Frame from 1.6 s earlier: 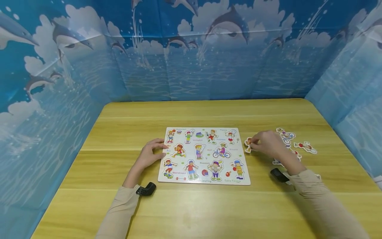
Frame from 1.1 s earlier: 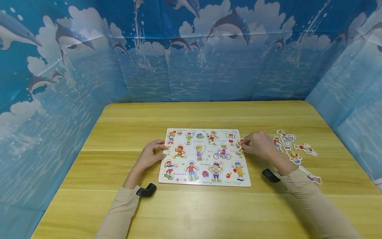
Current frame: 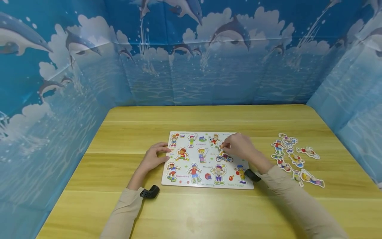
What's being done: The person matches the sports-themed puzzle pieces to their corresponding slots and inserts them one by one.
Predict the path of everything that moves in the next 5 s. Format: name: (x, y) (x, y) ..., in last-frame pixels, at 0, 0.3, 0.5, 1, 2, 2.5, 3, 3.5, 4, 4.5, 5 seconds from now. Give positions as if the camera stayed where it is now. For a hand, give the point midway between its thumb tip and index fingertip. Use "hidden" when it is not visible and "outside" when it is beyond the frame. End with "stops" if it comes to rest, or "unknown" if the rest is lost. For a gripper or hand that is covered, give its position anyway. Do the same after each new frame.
running child puzzle piece: (222, 148) (217, 148) (214, 148) (207, 151) (188, 154) (182, 154) (179, 153) (179, 153) (178, 154) (180, 153) (182, 153)
right hand: (230, 148) (224, 149) (221, 148) (214, 150) (199, 152) (193, 152) (189, 152) (187, 153) (187, 154) (187, 153) (194, 150)

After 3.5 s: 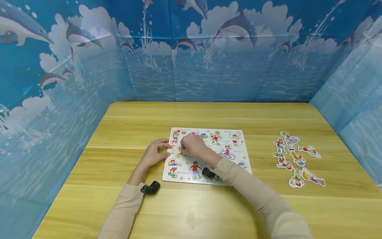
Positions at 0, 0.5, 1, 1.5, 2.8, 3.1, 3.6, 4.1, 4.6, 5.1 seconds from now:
right hand: (190, 151) (190, 151) (190, 151) (197, 148) (235, 138) (244, 138) (258, 135) (268, 135) (280, 136) (285, 139)

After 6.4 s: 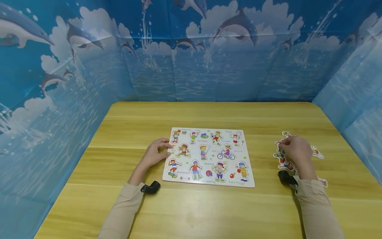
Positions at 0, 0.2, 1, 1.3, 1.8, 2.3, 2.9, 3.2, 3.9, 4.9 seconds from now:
roller skater puzzle piece: (281, 147) (281, 147) (280, 146) (279, 146) (276, 143) (269, 142) (260, 144) (254, 146) (241, 151) (220, 157)
right hand: (285, 146) (285, 146) (285, 145) (284, 145) (282, 142) (275, 141) (265, 142) (259, 144) (246, 149) (226, 155)

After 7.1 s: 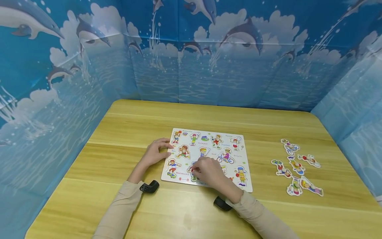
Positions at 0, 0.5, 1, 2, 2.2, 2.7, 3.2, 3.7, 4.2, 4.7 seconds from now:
right hand: (199, 170) (199, 171) (202, 169) (227, 161) (234, 161) (252, 161) (271, 162) (287, 166) (288, 171) (288, 171)

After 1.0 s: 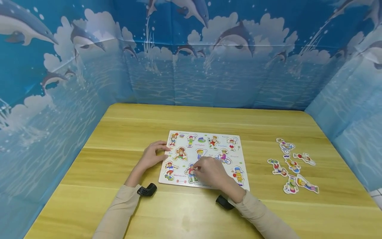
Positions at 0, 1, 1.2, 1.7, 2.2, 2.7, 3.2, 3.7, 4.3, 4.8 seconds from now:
skateboarder puzzle piece: (278, 169) (278, 169) (278, 169) (278, 169) (278, 169) (278, 169) (278, 169) (279, 169) (275, 167) (270, 165)
right hand: (199, 170) (224, 162) (231, 162) (248, 161) (267, 161) (282, 165) (284, 169) (284, 170) (283, 167) (276, 165)

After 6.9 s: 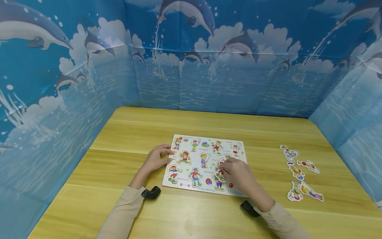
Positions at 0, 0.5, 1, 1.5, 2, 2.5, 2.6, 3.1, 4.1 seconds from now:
skateboarder puzzle piece: (221, 170) (212, 172) (202, 174) (192, 177) (184, 176) (175, 174) stops
right hand: (226, 169) (216, 170) (206, 171) (195, 173) (187, 174) (181, 171) (180, 171) (178, 170) (182, 170)

